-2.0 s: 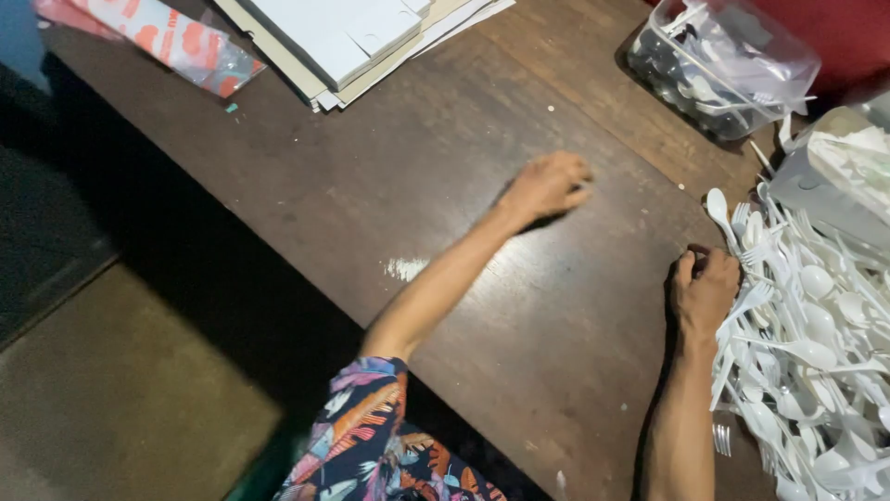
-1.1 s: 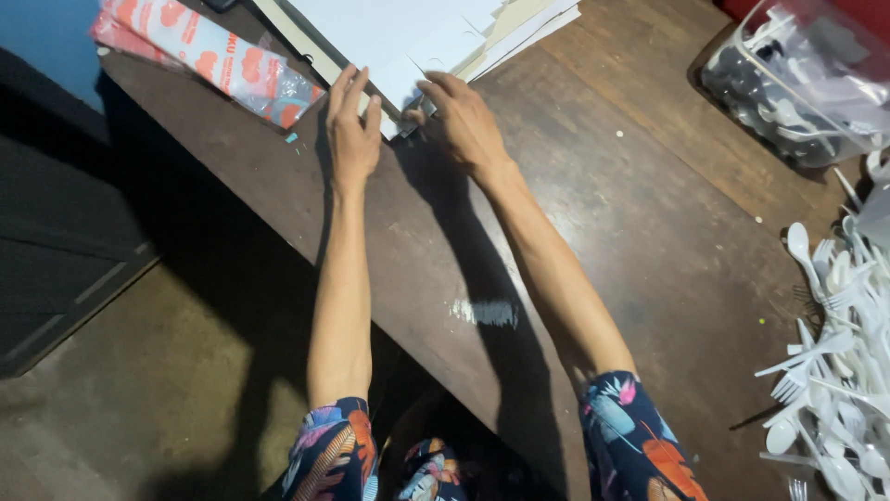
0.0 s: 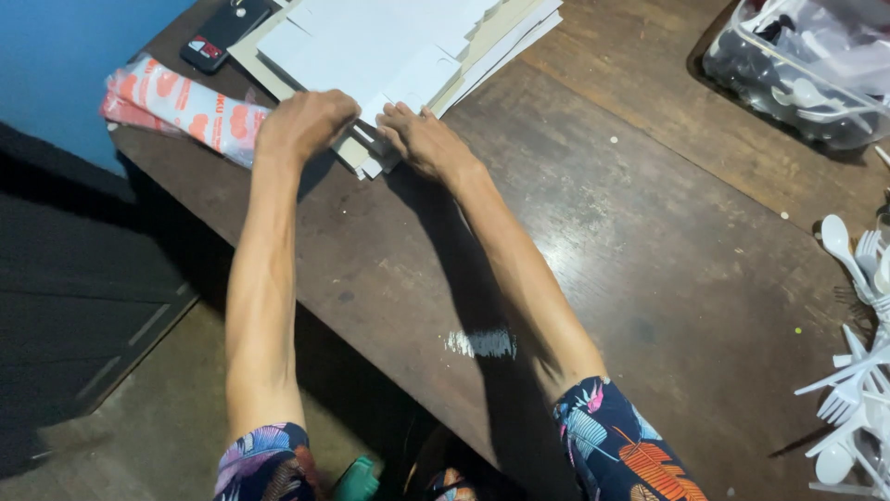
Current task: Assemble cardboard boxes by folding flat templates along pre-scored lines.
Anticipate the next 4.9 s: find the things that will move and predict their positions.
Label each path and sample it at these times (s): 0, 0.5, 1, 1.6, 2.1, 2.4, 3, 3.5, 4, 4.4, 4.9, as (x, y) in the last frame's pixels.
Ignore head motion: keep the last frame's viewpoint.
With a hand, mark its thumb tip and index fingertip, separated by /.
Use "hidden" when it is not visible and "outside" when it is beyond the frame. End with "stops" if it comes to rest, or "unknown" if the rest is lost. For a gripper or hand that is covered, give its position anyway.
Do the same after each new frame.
white and tan cardboard box template: (373, 45) (382, 32) (405, 41) (544, 160) (662, 278) (680, 329) (668, 328) (681, 333) (748, 312) (654, 318) (673, 312)
left hand: (345, 123)/(353, 121) (349, 119)/(352, 115) (355, 124)/(357, 120) (497, 234)/(500, 234) (594, 379)/(616, 367) (617, 477)/(650, 421) (631, 449)/(663, 353) (654, 423)/(659, 376) (801, 380)/(781, 295) (744, 355)/(693, 275) (712, 386)/(724, 314)
right hand: (376, 132)/(372, 117) (390, 145)/(376, 123) (421, 163)/(403, 139) (583, 282)/(583, 272) (694, 450)/(694, 433) (694, 494)/(712, 473) (642, 458)/(689, 378) (710, 457)/(709, 424) outside (673, 429)/(673, 409) (637, 384)/(595, 371)

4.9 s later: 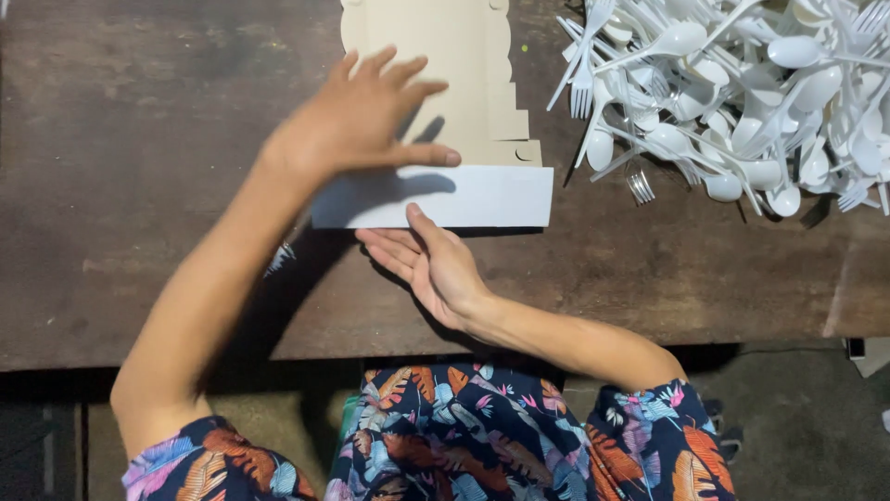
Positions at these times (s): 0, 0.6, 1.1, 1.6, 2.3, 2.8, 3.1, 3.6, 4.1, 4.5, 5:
white and tan cardboard box template: (434, 118) (427, 126) (429, 129) (436, 131) (451, 152) (455, 108) (446, 109) (444, 117) stops
left hand: (454, 171)/(446, 91) (449, 197)/(449, 123) (426, 236)/(439, 158) (381, 247)/(389, 162) (380, 264)/(385, 233) (355, 65)/(348, 49) (415, 116)/(409, 66) (440, 185)/(435, 100) (399, 193)/(394, 101) (387, 196)/(387, 106) (386, 196)/(385, 106)
right hand: (412, 213)/(388, 224) (447, 215)/(451, 153) (444, 224)/(450, 156) (457, 227)/(458, 159) (517, 249)/(519, 234) (526, 62)/(531, 18) (493, 68)/(493, 20) (433, 171)/(431, 108) (436, 184)/(435, 111) (422, 186)/(424, 104) (471, 202)/(466, 114)

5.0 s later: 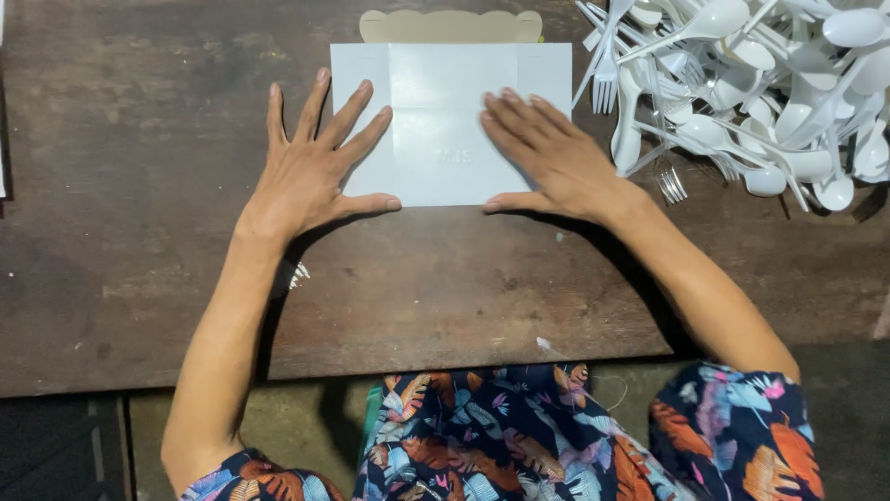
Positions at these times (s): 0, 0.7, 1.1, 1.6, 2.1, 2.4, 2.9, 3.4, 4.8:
white and tan cardboard box template: (451, 121) (455, 121) (454, 122) (449, 108) (455, 132) (447, 199) (467, 184) (449, 178) (452, 211)
left hand: (396, 204)/(391, 108) (480, 204)/(478, 124) (378, 203)/(326, 67) (387, 121)/(378, 6) (353, 121)/(355, 110) (361, 344)/(388, 317) (421, 353)/(424, 277) (412, 310)/(409, 239) (433, 258)/(418, 143)
right hand: (486, 207)/(478, 111) (517, 203)/(514, 123) (513, 201)/(508, 119) (508, 109)/(523, 10) (566, 135)/(566, 100) (562, 388)/(543, 346) (460, 43)/outside (530, 107)/(508, 81) (460, 224)/(476, 140)

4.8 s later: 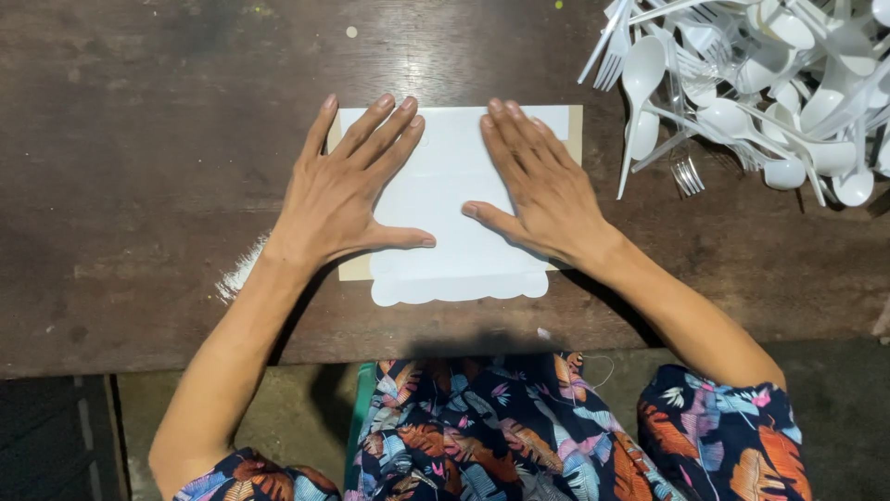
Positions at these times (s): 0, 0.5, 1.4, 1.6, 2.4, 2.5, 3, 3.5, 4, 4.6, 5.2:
white and tan cardboard box template: (458, 195) (457, 197) (459, 201) (459, 200) (464, 201) (469, 205) (469, 164) (469, 160) (463, 176) stops
left hand: (436, 244)/(423, 119) (435, 277)/(419, 114) (434, 276)/(422, 121) (409, 220)/(347, 149) (425, 197)/(377, 133) (412, 187)/(365, 110) (445, 135)/(429, 58) (470, 119)/(466, 42) (456, 176)/(432, 55) (479, 184)/(439, 56) (456, 205)/(437, 65)
right hand: (466, 208)/(485, 118) (414, 229)/(422, 121) (496, 240)/(503, 132) (498, 239)/(503, 132) (518, 210)/(512, 125) (524, 194)/(517, 126) (497, 76)/(519, 24) (466, 109)/(460, 42) (450, 124)/(473, 53) (501, 130)/(525, 55) (473, 139)/(494, 56)

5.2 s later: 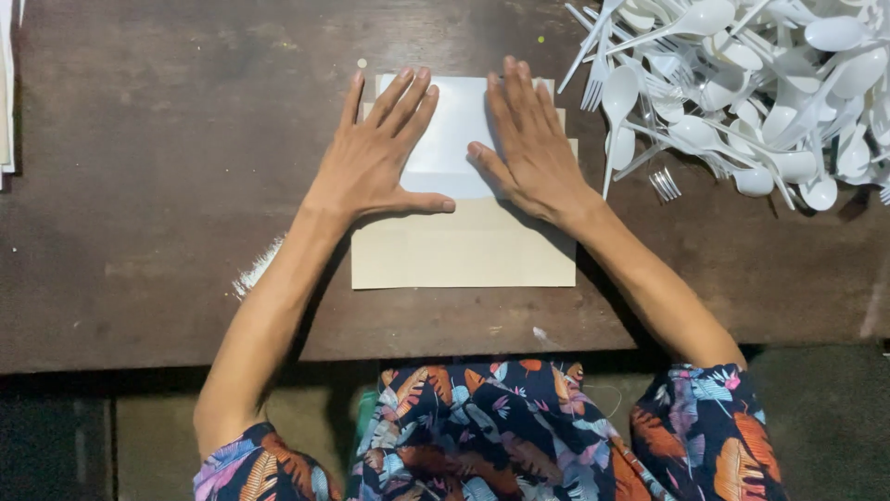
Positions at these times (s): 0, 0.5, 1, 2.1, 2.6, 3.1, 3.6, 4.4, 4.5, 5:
left hand: (456, 209)/(438, 87) (448, 164)/(441, 106) (441, 72)/(421, 4) (449, 107)/(415, 25) (457, 114)/(391, 19) (440, 93)/(391, 33) (495, 117)/(430, 15) (421, 63)/(420, 13) (423, 66)/(423, 16) (429, 152)/(412, 100)
right hand: (471, 152)/(487, 80) (481, 158)/(473, 103) (474, 48)/(496, 40) (430, 81)/(448, 26) (496, 85)/(502, 40) outside/(531, 18) (473, 28)/(504, 8) (431, 42)/(427, 12) (432, 47)/(425, 8) (430, 53)/(420, 9)

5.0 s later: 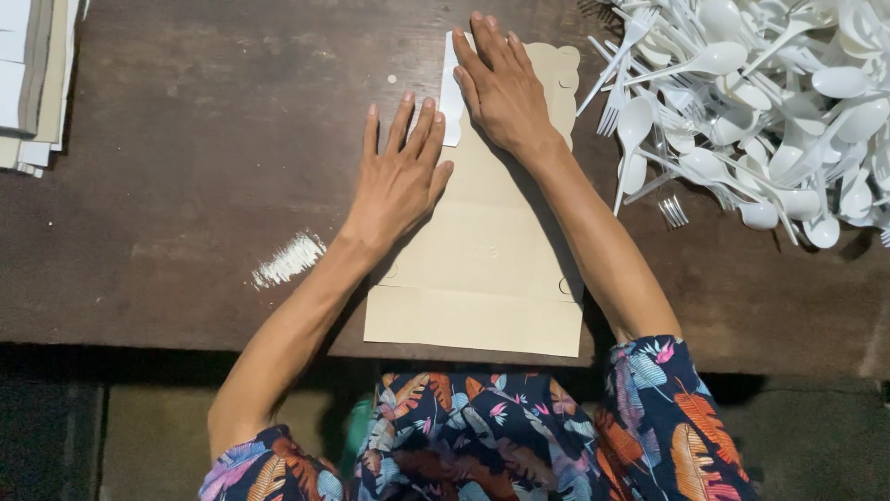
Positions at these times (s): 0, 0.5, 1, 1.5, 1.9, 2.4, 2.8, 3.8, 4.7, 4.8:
white and tan cardboard box template: (481, 202) (480, 199) (481, 200) (488, 201) (484, 202) (483, 192) stops
left hand: (452, 163)/(440, 114) (445, 186)/(397, 151) (443, 200)/(446, 162) (457, 292)/(437, 210) (473, 227)/(435, 142) (442, 269)/(381, 188) (422, 309)/(418, 210) (455, 247)/(429, 175) (440, 294)/(414, 214) (428, 296)/(399, 233)
right hand: (459, 71)/(454, 31) (460, 64)/(456, 27) (450, 122)/(447, 98) (453, 153)/(447, 107) (453, 149)/(448, 103) (453, 143)/(446, 98) (449, 127)/(442, 90) (445, 165)/(437, 114) stops

